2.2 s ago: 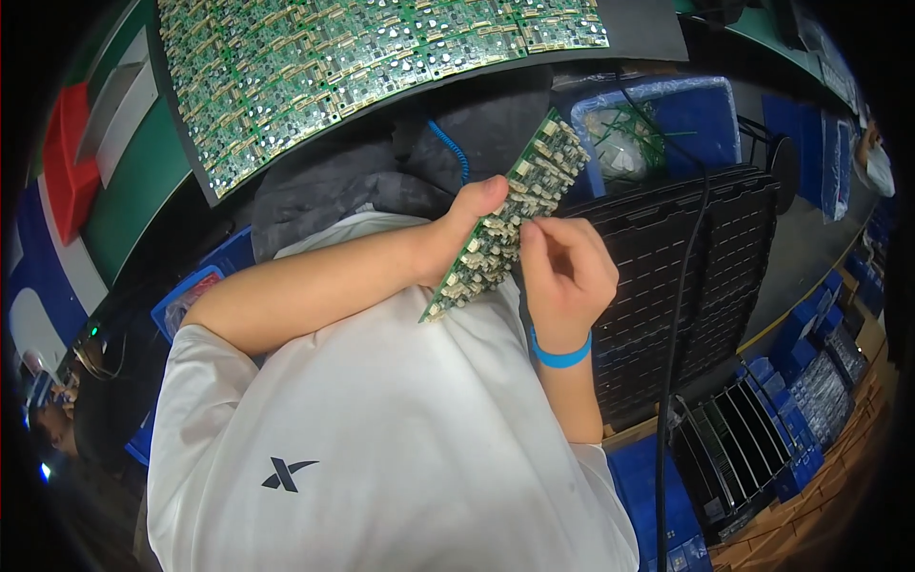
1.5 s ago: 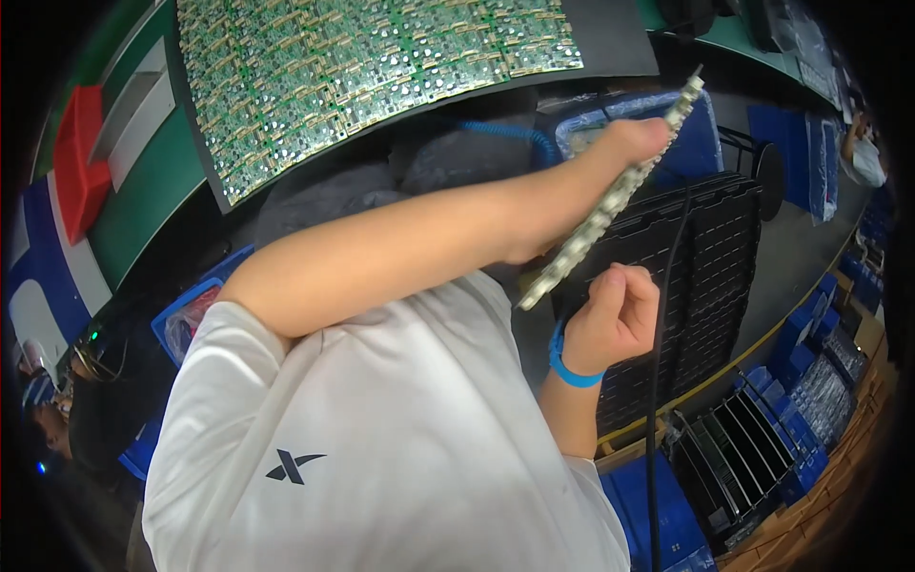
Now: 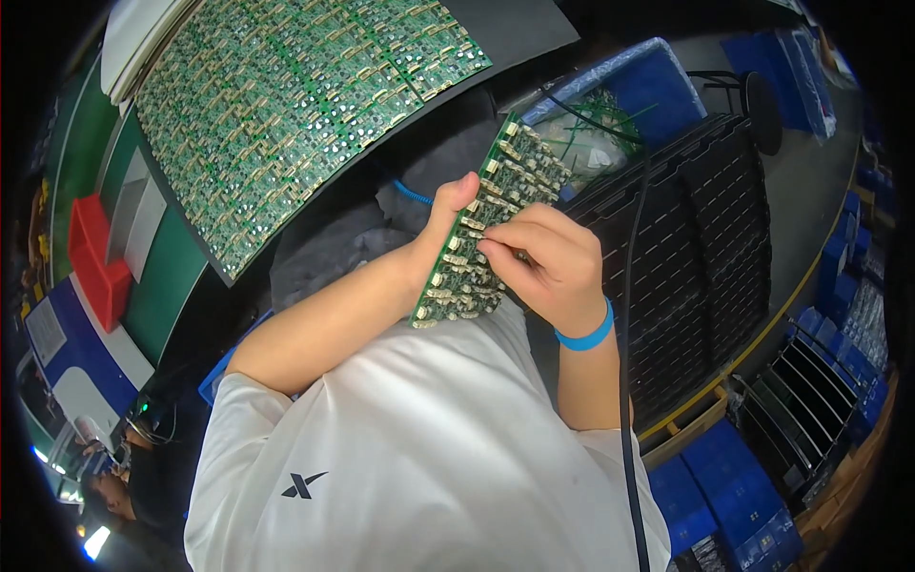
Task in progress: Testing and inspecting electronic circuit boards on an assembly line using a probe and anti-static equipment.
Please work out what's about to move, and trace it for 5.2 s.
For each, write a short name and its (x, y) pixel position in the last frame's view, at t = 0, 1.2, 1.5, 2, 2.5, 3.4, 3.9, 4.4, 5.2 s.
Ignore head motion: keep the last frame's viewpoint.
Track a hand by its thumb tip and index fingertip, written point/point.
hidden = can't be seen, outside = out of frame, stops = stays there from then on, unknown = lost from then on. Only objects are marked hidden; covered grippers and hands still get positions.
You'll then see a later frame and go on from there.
green circuit board panel: (488, 225) (423, 247) (424, 250) (422, 249) (424, 250) (423, 246) stops
left hand: (462, 158)/(539, 184) (322, 208)/(437, 183) (323, 212)/(439, 196) (326, 209)/(440, 188) (329, 212)/(446, 193) (329, 210)/(452, 187) (347, 199)/(455, 184) (340, 205)/(454, 195) (361, 197)/(463, 189)
right hand: (493, 242)/(496, 233) (474, 259)/(478, 250) (460, 266)/(463, 258) (470, 254)/(472, 249) (467, 268)/(473, 253) (470, 268)/(469, 259) (481, 263)/(479, 258) (474, 265)/(475, 254) (487, 251)/(487, 246)

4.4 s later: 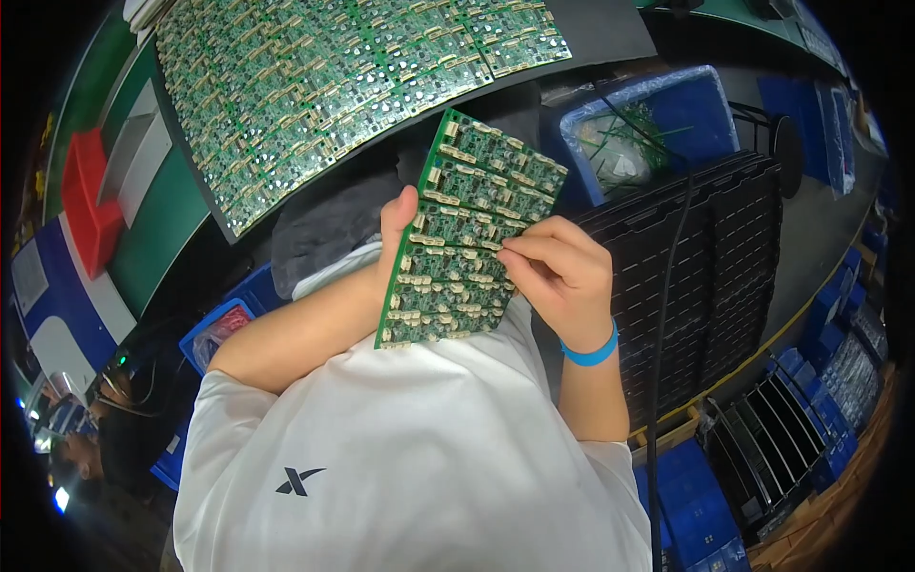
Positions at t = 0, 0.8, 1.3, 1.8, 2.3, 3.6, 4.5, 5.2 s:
left hand: (376, 172)/(501, 182) (402, 167)/(506, 176) (392, 170)/(504, 177) (392, 166)/(521, 180) (372, 170)/(504, 174) (372, 160)/(511, 174) (403, 297)/(509, 184) (387, 250)/(507, 185)
right hand: (506, 258)/(511, 248) (523, 246)/(529, 242) (515, 262)/(524, 256) (585, 233)/(589, 225) (525, 263)/(532, 257) (537, 270)/(545, 267) (505, 253)/(510, 246) (574, 244)/(582, 228)

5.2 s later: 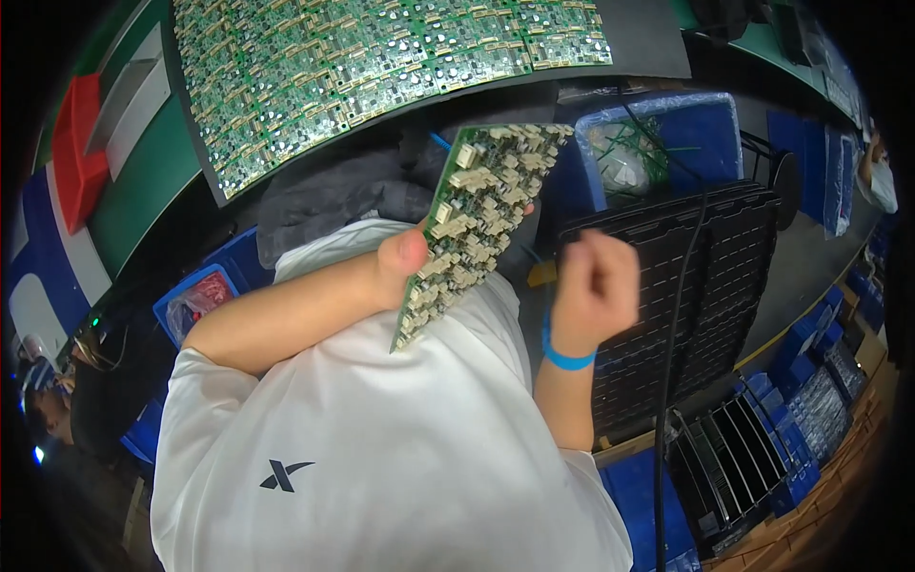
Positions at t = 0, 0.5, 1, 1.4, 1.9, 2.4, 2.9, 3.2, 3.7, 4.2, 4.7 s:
green circuit board panel: (476, 225) (476, 219) (475, 215) (475, 217) (476, 217) (494, 232) (493, 235) (493, 230) (487, 222) stops
left hand: (401, 230)/(523, 177) (400, 184)/(530, 194) (398, 171)/(528, 180) (409, 183)/(533, 203) (405, 182)/(531, 203) (441, 266)/(530, 176) (452, 252)/(537, 176) (453, 237)/(537, 173) (451, 209)/(536, 172) (447, 166)/(543, 203) (452, 176)/(546, 212)
right hand: (578, 246)/(590, 231) (493, 268)/(500, 264) (565, 243)/(583, 232) (486, 267)/(494, 258) (485, 268)/(491, 262) (493, 268)/(499, 261) (496, 257)/(502, 258) (547, 248)/(550, 253) (492, 251)/(503, 237) (498, 244)/(508, 233) (501, 250)/(511, 240)

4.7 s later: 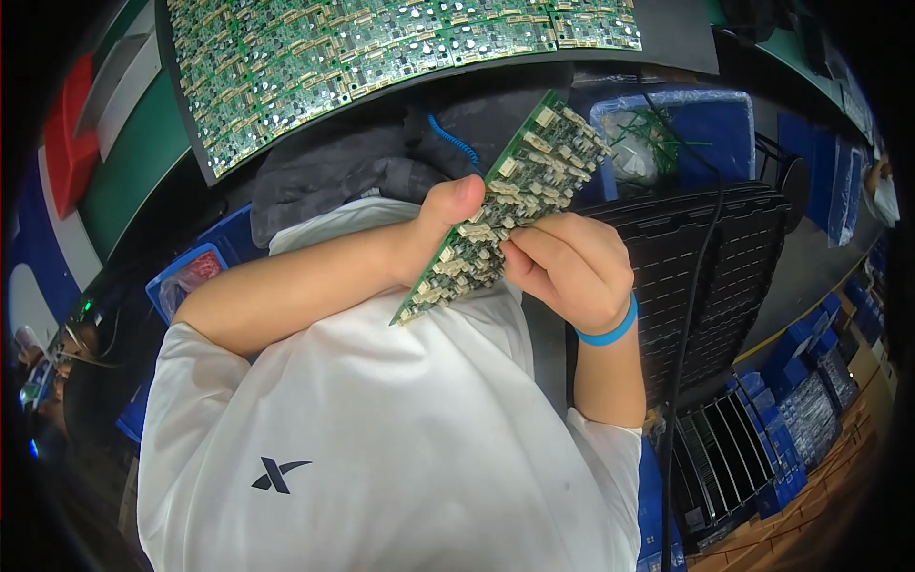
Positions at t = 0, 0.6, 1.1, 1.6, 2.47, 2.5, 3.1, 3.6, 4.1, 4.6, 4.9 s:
left hand: (466, 160)/(560, 203) (452, 148)/(553, 188) (476, 216)/(543, 156) (442, 194)/(529, 151) (455, 186)/(540, 156) (454, 182)/(540, 156) (455, 165)/(541, 180) (455, 167)/(549, 179) (456, 165)/(543, 182) (458, 168)/(544, 185) (447, 160)/(541, 189)
right hand: (511, 241)/(524, 231) (593, 217)/(619, 209) (462, 290)/(474, 289) (611, 215)/(621, 208) (627, 226)/(640, 222) (597, 235)/(613, 227) (463, 279)/(474, 264) (467, 278)/(477, 271) (626, 228)/(645, 222) (459, 273)/(473, 261) (578, 240)/(598, 229)

